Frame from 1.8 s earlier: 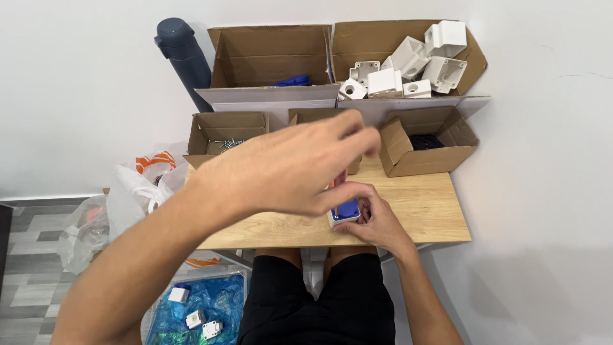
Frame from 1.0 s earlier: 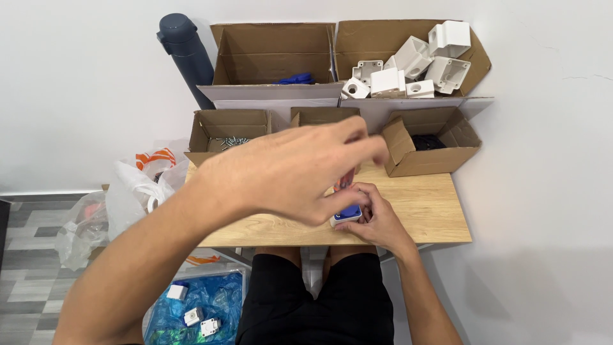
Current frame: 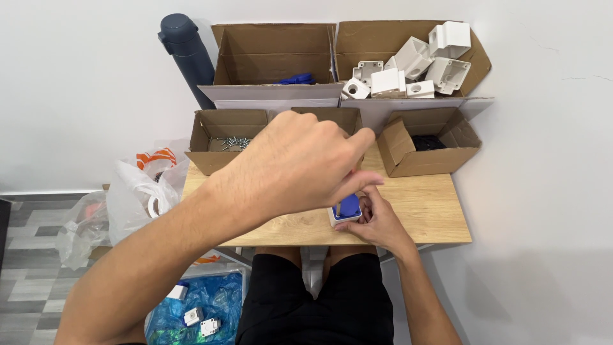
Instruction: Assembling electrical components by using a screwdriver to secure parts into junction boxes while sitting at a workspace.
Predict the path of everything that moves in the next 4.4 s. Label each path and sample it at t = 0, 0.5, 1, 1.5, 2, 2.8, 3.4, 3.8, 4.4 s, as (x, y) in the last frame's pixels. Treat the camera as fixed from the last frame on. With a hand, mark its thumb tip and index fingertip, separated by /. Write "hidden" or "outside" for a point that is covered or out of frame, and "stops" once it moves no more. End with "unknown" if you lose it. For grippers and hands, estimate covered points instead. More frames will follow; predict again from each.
orange-handled screwdriver: (339, 206) (342, 201) (341, 198) (351, 179) (355, 174) (351, 167) (349, 137) (367, 142) (360, 159)
white junction box with blue lid: (346, 209) (346, 210) (346, 208) (347, 212) (345, 210) (347, 209) (358, 207) (355, 202) (347, 207)
left hand: (381, 178)/(338, 156) (336, 197)/(349, 196) (363, 172)/(358, 152) (371, 189)/(366, 153) (350, 176)/(382, 164) (404, 136)/(371, 173) (372, 123)/(371, 141) (420, 124)/(387, 163) (401, 163)/(364, 180)
right hand: (336, 229)/(350, 196) (335, 227)/(355, 206) (335, 230)/(350, 193) (334, 226)/(348, 192) (333, 227)/(348, 190) (334, 226)/(349, 189) (343, 217)/(360, 185) (337, 219)/(359, 181) (334, 229)/(344, 188)

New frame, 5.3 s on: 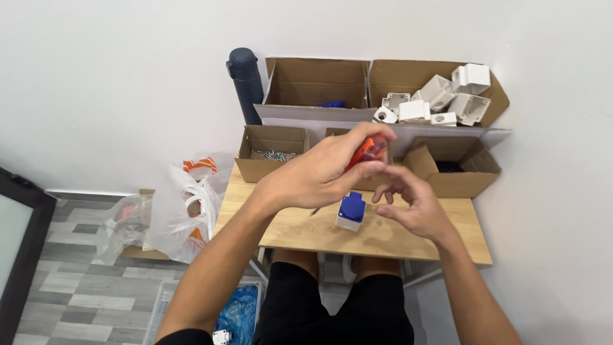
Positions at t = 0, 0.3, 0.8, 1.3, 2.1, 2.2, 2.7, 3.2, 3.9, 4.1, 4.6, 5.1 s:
orange-handled screwdriver: (359, 161) (376, 130) (368, 84) (313, 115) (387, 74) (412, 71) (443, 65) (451, 69) (431, 98) (429, 105) (430, 110) (433, 118)
small silver screw: hidden hidden hidden (291, 124) (302, 88) (306, 84) (326, 74) (320, 67) (298, 66) (296, 69) (299, 73) (361, 158)
left hand: (378, 163)/(392, 136) (403, 141)/(410, 97) (294, 88)/(298, 93) (263, 63)/(278, 98) (288, 50)/(290, 47) (300, 57)/(296, 43) (331, 79)/(330, 66) (325, 65)/(319, 61) (307, 67)/(304, 59) (305, 67)/(302, 59) (307, 71)/(304, 66) (356, 90)/(345, 67)
right hand: (374, 211)/(377, 165) (378, 154)/(380, 128) (359, 104)/(382, 47) (310, 125)/(309, 113) (388, 81)/(413, 53) (423, 77)/(451, 48) (459, 72)/(489, 46) (468, 77)/(504, 50) (452, 114)/(484, 90) (447, 125)/(473, 109) (473, 113)/(449, 99) (422, 130)/(424, 109)

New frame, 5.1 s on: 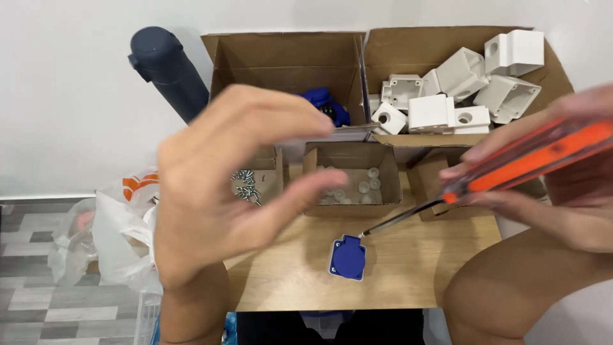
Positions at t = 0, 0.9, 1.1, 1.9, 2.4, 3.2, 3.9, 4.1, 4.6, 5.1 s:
orange-handled screwdriver: (484, 177) (420, 210) (418, 209) (400, 201) (402, 204) (392, 204) (395, 203) (397, 202) (396, 206) (406, 205)
left hand: (353, 177)/(326, 131) (359, 296)/(370, 238) (356, 282)/(366, 238) (354, 278)/(361, 235) stops
right hand: (464, 195)/(468, 159) (422, 231)/(410, 180) (420, 231)/(411, 189) (410, 219)/(394, 169) (407, 216)/(400, 173) (391, 221)/(385, 179) (394, 218)/(388, 179) (427, 198)/(389, 164) (398, 217)/(386, 177) (386, 213)/(399, 175)

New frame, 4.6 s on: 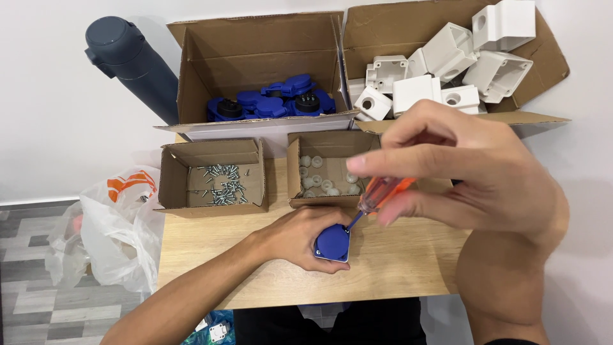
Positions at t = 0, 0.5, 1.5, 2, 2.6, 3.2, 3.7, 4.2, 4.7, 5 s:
orange-handled screwdriver: (374, 197) (386, 196) (384, 205) (384, 200) (383, 197) (382, 209) (380, 210) (377, 195) (376, 212) (376, 220)
right hand: (378, 209)/(361, 167) (366, 205)/(376, 164) (411, 206)/(367, 174) (374, 234)/(380, 172) (382, 219)/(377, 169) (398, 207)/(376, 196) (419, 189)/(374, 184) (416, 188)/(369, 140) (381, 233)/(365, 201) (410, 200)/(370, 207)

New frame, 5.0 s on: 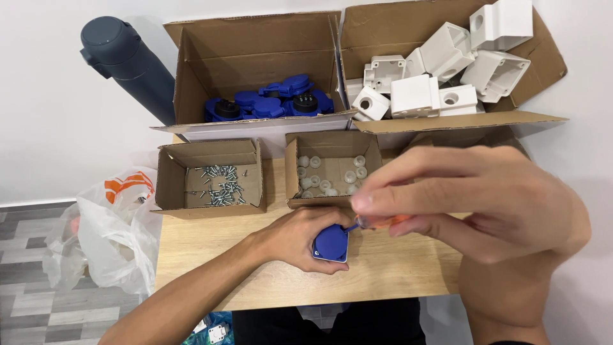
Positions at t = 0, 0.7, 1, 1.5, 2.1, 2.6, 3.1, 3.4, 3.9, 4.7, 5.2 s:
orange-handled screwdriver: (374, 220) (372, 216) (368, 218) (368, 214) (373, 219) (365, 210) (366, 213) (367, 220) (362, 205) (371, 206) (450, 182)
right hand: (408, 201)/(367, 207) (398, 202)/(359, 198) (375, 223)/(355, 204) (380, 220)/(361, 207) (403, 207)/(358, 196) (379, 216)/(344, 190) (368, 227)/(349, 202) (363, 244)/(352, 211) (362, 217)/(334, 177) (353, 217)/(370, 174) (433, 185)/(452, 138)

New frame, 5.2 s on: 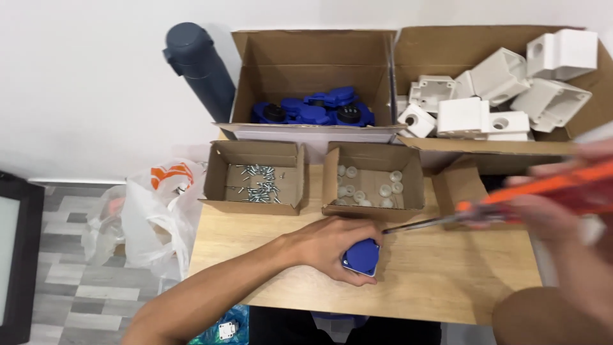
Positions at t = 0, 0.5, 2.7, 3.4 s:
orange-handled screwdriver: (498, 203) (335, 177) hidden (497, 192)
white junction box with blue lid: (360, 257) (362, 259) (347, 299) (347, 299)
small silver screw: (346, 262) (346, 264) (330, 310) (330, 310)
small silver screw: (376, 246) (378, 247) (366, 288) (366, 288)
left hand: (370, 285)/(378, 245) (372, 286)/(378, 246) (353, 180)/(356, 152) (223, 174)/(150, 146)
right hand: (479, 204)/(503, 160) (345, 192)/(363, 155) unknown

